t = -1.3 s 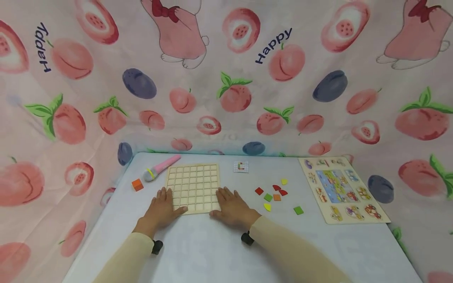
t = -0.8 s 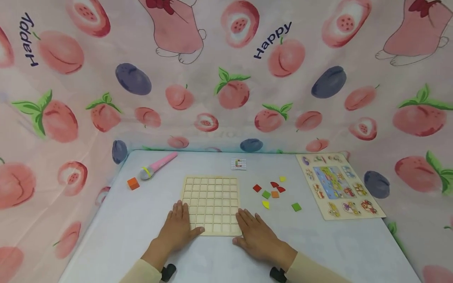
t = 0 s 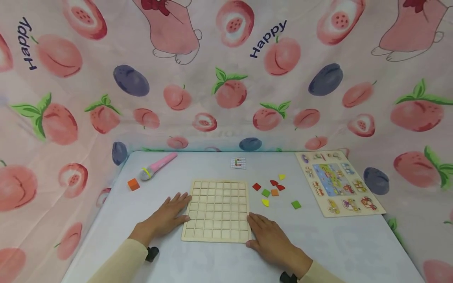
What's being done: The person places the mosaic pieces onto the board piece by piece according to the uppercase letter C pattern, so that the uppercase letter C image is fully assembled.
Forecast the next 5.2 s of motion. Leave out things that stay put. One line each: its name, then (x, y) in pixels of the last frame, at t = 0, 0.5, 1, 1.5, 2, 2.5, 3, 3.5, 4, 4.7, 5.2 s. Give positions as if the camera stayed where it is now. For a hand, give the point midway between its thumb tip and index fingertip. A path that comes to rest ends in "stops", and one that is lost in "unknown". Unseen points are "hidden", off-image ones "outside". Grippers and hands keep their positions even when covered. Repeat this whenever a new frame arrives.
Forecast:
yellow quarter-circle mosaic piece: (265, 202) (265, 202) (265, 202) (265, 202) (265, 203) (264, 206) (263, 206) (255, 191) (229, 183) (215, 184) (211, 190)
right hand: (248, 229) (249, 229) (253, 223) (271, 201) (269, 204) (267, 205) (267, 204) (258, 190) (232, 182) (218, 183) (214, 189)

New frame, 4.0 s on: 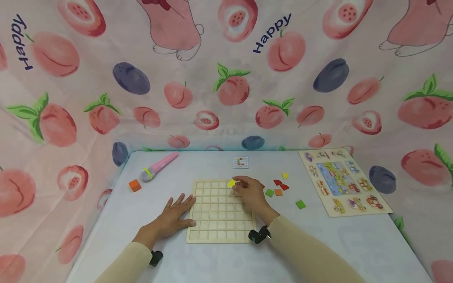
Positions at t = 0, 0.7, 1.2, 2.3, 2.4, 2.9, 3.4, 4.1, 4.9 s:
yellow quarter-circle mosaic piece: (231, 183) (218, 184) (214, 190) stops
right hand: (234, 182) (220, 183) (217, 189) (218, 188) (219, 187) (235, 180) (263, 175) (282, 179) (301, 203)

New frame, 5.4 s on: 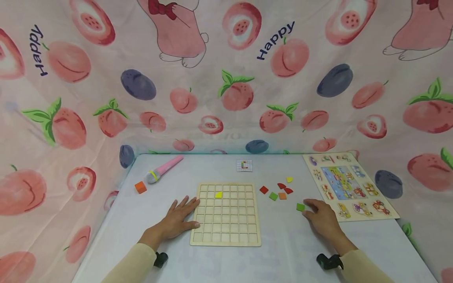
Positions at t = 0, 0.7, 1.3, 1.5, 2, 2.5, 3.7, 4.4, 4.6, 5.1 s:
red square mosaic piece: (264, 189) (264, 189) (264, 189) (264, 189) (263, 190) (261, 186) (231, 185) (226, 194) stops
right hand: (305, 206) (303, 208) (287, 190) (275, 186) (266, 189) (262, 186) (233, 185) (228, 193) (228, 195) (229, 191)

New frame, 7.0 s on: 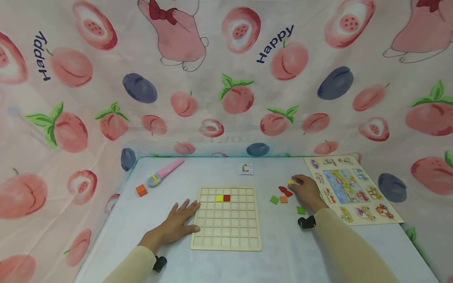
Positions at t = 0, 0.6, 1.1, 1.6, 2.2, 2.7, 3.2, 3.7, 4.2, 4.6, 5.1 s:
yellow quarter-circle mosaic piece: (291, 182) (295, 185) (293, 185) (295, 180) (279, 179) (255, 183) (237, 191) (234, 197) stops
right hand: (292, 181) (295, 184) (294, 186) (296, 180) (280, 179) (256, 183) (237, 191) (234, 196) (235, 198) (235, 195) (240, 191)

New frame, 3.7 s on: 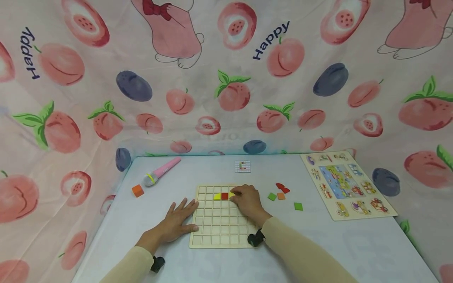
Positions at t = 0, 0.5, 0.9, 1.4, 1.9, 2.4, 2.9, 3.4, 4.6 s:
green square mosaic piece: (298, 206) (298, 206) (298, 206) (298, 206) (298, 206) (298, 206) (298, 206) (298, 206) (289, 192)
right hand: (232, 194) (233, 196) (233, 193) (237, 189) (258, 182) (279, 183) (296, 197) (300, 205) (292, 192)

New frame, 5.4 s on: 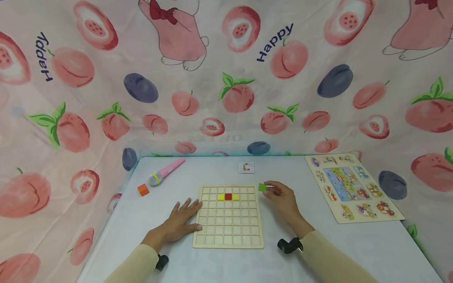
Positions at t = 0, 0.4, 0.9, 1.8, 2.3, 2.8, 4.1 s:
green square mosaic piece: (262, 187) (246, 188) (229, 196) (221, 201) stops
right hand: (265, 187) (249, 188) (232, 196) (223, 201) (223, 204) (232, 195) (275, 201)

